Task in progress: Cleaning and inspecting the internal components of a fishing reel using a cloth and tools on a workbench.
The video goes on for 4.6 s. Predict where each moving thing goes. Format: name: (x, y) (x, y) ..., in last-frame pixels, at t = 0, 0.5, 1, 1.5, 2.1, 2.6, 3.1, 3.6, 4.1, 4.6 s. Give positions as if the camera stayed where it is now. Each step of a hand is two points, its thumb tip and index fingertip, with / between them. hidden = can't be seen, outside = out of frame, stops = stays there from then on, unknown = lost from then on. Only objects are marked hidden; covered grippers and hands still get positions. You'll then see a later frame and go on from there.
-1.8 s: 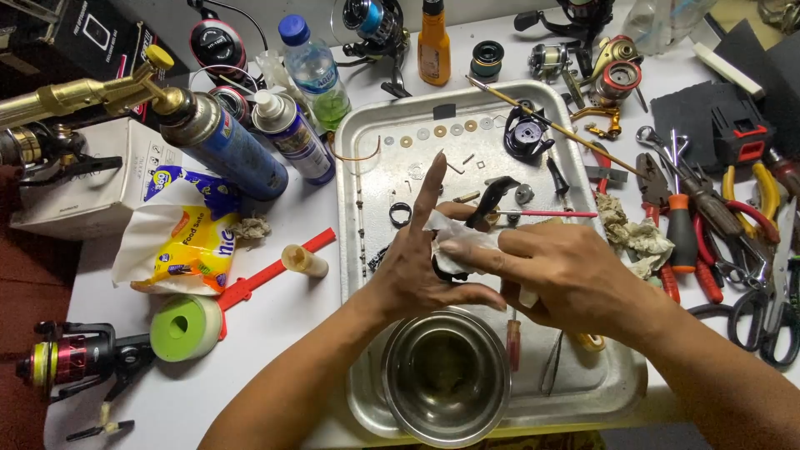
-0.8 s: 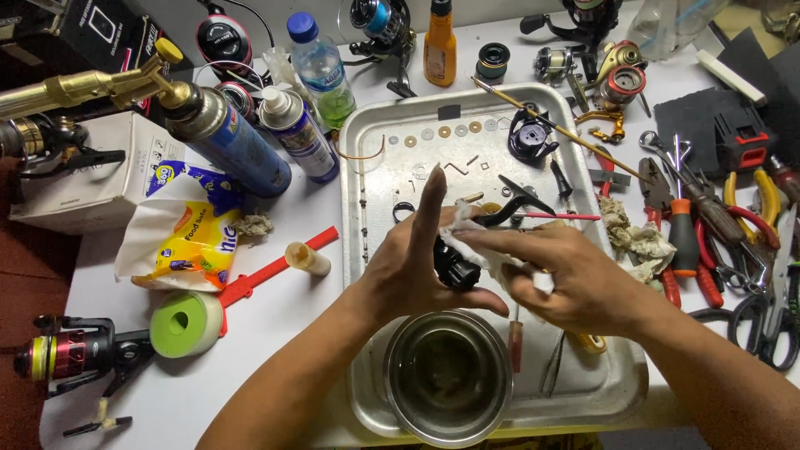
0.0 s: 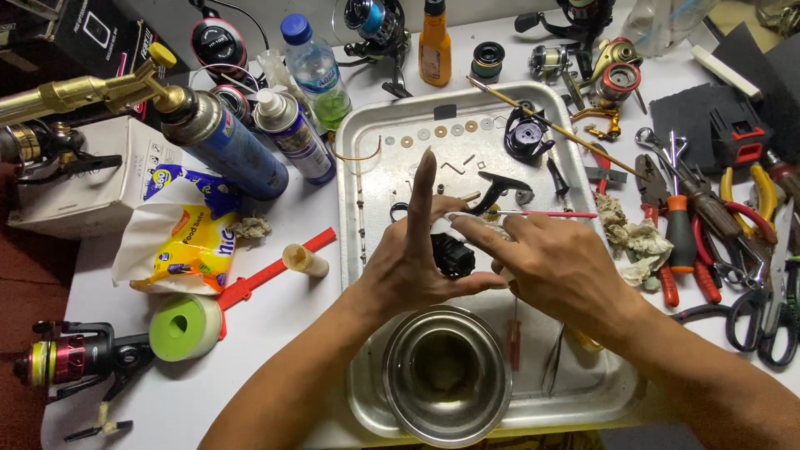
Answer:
black fishing reel body: (454, 251) (441, 244) (442, 265) (437, 267) (440, 245) (450, 253) (431, 234) (454, 232) (453, 242) (449, 241)
white cleaning tissue: (494, 231) (462, 219) (511, 205) (504, 219) (513, 229) (492, 261) (469, 283) (473, 283) (485, 269) (486, 233)
left hand: (499, 287)/(421, 165) (485, 257)/(420, 140) (437, 233)/(467, 197) (430, 229)/(461, 241) (417, 200)/(438, 216) (433, 230)/(441, 243) (373, 198)/(408, 210) (433, 218)/(450, 210) (432, 216)/(447, 192) (435, 221)/(451, 192)
right hand: (475, 282)/(460, 214) (491, 242)/(457, 214) (536, 215)/(497, 184) (519, 215)/(518, 263) (505, 219)/(480, 188) (491, 260)/(463, 233) (476, 286)/(451, 282) (464, 273)/(468, 275) (480, 257)/(495, 261) (486, 254)/(471, 242)

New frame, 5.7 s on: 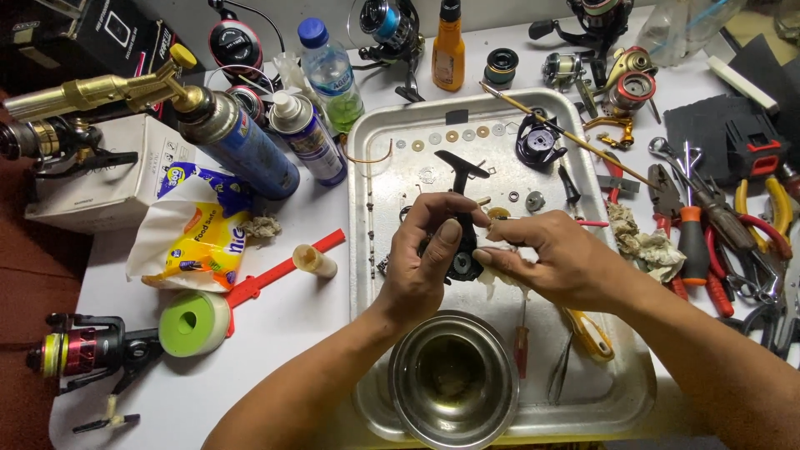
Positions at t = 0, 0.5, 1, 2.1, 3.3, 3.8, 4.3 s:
black fishing reel body: (464, 252) (461, 245) (464, 253) (471, 257) (457, 260) (463, 267) (464, 278)
white cleaning tissue: (502, 265) (503, 265) (503, 265) (507, 270) (488, 248) (512, 257) (513, 278)
left hand: (453, 224)/(474, 207) (443, 208)/(469, 199) (451, 217)/(477, 204) (481, 237)/(487, 217) (433, 216)/(467, 183) (507, 316)/(465, 177) (514, 327)/(446, 180)
right hand: (480, 254)/(486, 264) (486, 246)/(502, 264) (494, 239)/(484, 252) (487, 261)/(482, 268) (497, 250)/(467, 230) (511, 257)/(475, 219) (490, 289)/(454, 261)

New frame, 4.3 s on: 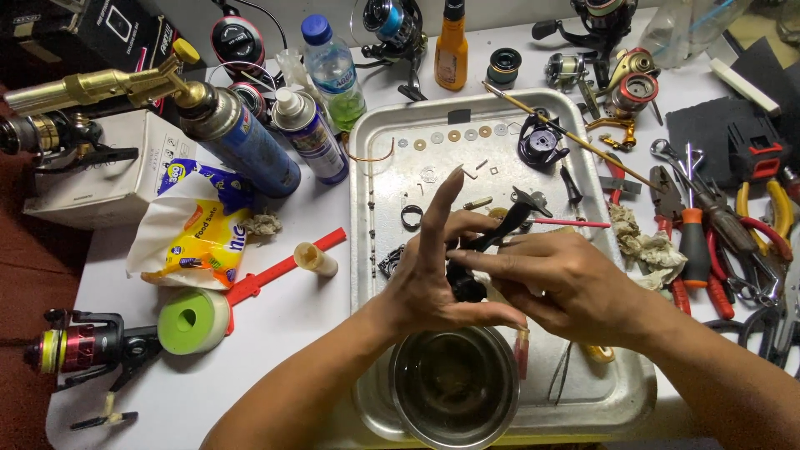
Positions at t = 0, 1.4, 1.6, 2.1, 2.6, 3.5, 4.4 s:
black fishing reel body: (466, 278) (446, 245) (460, 256) (453, 240) (485, 244) (497, 263) (499, 253)
white cleaning tissue: (515, 278) (487, 257) (482, 250) (473, 237) (599, 200) (528, 245) (535, 228)
left hand: (516, 326)/(450, 179) (384, 242)/(458, 158) (410, 236)/(485, 172) (408, 213)/(463, 178) (520, 281)/(455, 154) (506, 297)/(527, 225) (507, 286)/(512, 204)
right hand: (492, 288)/(456, 260) (499, 268)/(484, 238) (486, 276)/(465, 239) (487, 271)/(457, 244) (585, 218)/(592, 156) (542, 270)/(516, 248) (522, 250)/(507, 229)

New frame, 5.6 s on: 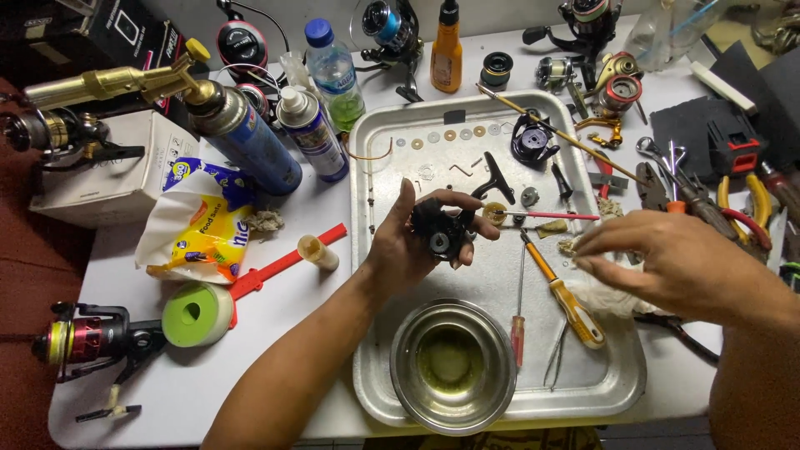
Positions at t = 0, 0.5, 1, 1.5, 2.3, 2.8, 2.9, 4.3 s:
black fishing reel body: (444, 233) (464, 247) (445, 196) (447, 190) (443, 187) (442, 186) (442, 193) (442, 198)
small red-handled brush: (550, 215) (550, 215) (550, 215) (544, 203) (561, 167) (578, 169) (582, 170) (539, 192)
left hand: (407, 181)/(479, 207) (447, 225)/(490, 191) (421, 178)/(445, 148) (436, 208)/(446, 143) (428, 190)/(443, 141) (426, 186)/(442, 137) (418, 174)/(441, 143) (411, 164)/(444, 155)
right hand: (587, 274)/(575, 260) (522, 208)/(510, 170) (545, 194)/(546, 183) (569, 212)/(568, 191) (575, 200)/(564, 159) (584, 186)/(568, 176) (579, 183)/(563, 175) (530, 203)/(524, 193)

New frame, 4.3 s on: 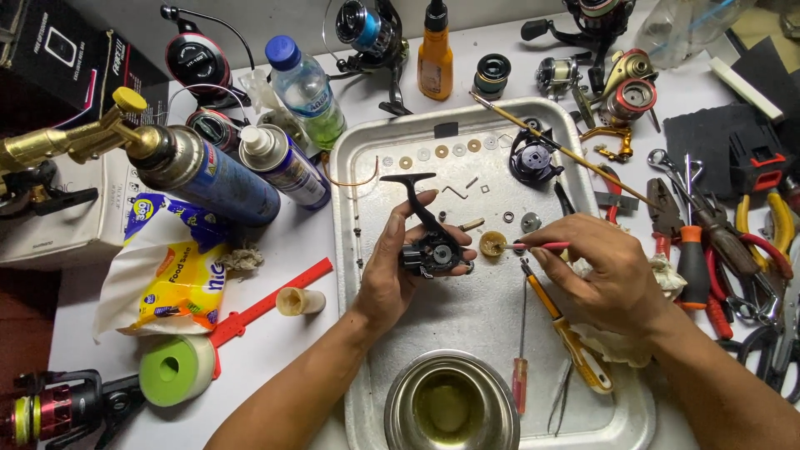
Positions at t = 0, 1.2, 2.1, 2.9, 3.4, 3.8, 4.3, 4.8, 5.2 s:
black fishing reel body: (435, 251) (461, 272) (458, 270) (466, 278) (464, 284) (465, 284) (471, 288) (465, 283) (464, 262)
small red-handled brush: (544, 246) (531, 285) (533, 295) (547, 300) (545, 321) (541, 318) (571, 295) (573, 230) (552, 234)
left hand: (397, 219)/(435, 195) (445, 298)/(457, 205) (442, 298)/(456, 200) (453, 302)/(467, 206) (448, 309)/(471, 216) (445, 304)/(479, 216) (450, 314)/(479, 220) (438, 284)/(480, 215) (440, 262)/(454, 197)
right hand: (533, 256)/(527, 242) (530, 293)/(527, 280) (538, 301)/(532, 290) (552, 300)/(547, 295) (548, 325)/(544, 317) (542, 325)/(535, 307) (601, 316)/(585, 294) (613, 260)/(582, 245) (559, 255)/(555, 222)

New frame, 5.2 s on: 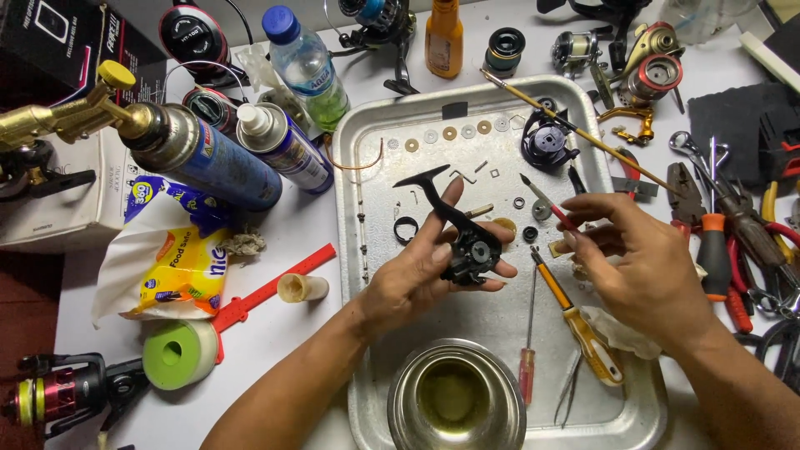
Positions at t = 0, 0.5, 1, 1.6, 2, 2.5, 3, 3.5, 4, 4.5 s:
black fishing reel body: (471, 250) (442, 250) (475, 282) (478, 285) (482, 287) (483, 284) (474, 284) (474, 277) (449, 251) (465, 260)
small red-handled brush: (565, 221) (561, 237) (607, 218) (574, 225) (582, 228) (589, 231) (577, 233) (568, 233) (629, 199) (574, 271)
left hand: (446, 250)/(462, 182) (405, 227)/(463, 177) (513, 320)/(467, 251) (517, 342)/(456, 236) (523, 334)/(473, 273) (513, 315)/(490, 292) (509, 335)/(459, 238) (508, 326)/(459, 227) (425, 214)/(477, 228) (434, 215)/(479, 211)
right hand: (572, 243)/(568, 209) (559, 252)/(559, 235) (605, 207)/(590, 210) (569, 241)/(560, 230) (575, 243)/(566, 229) (585, 248)/(578, 230) (575, 252)/(564, 235) (564, 244)/(556, 233) (634, 210)/(618, 186) (565, 383)/(554, 262)

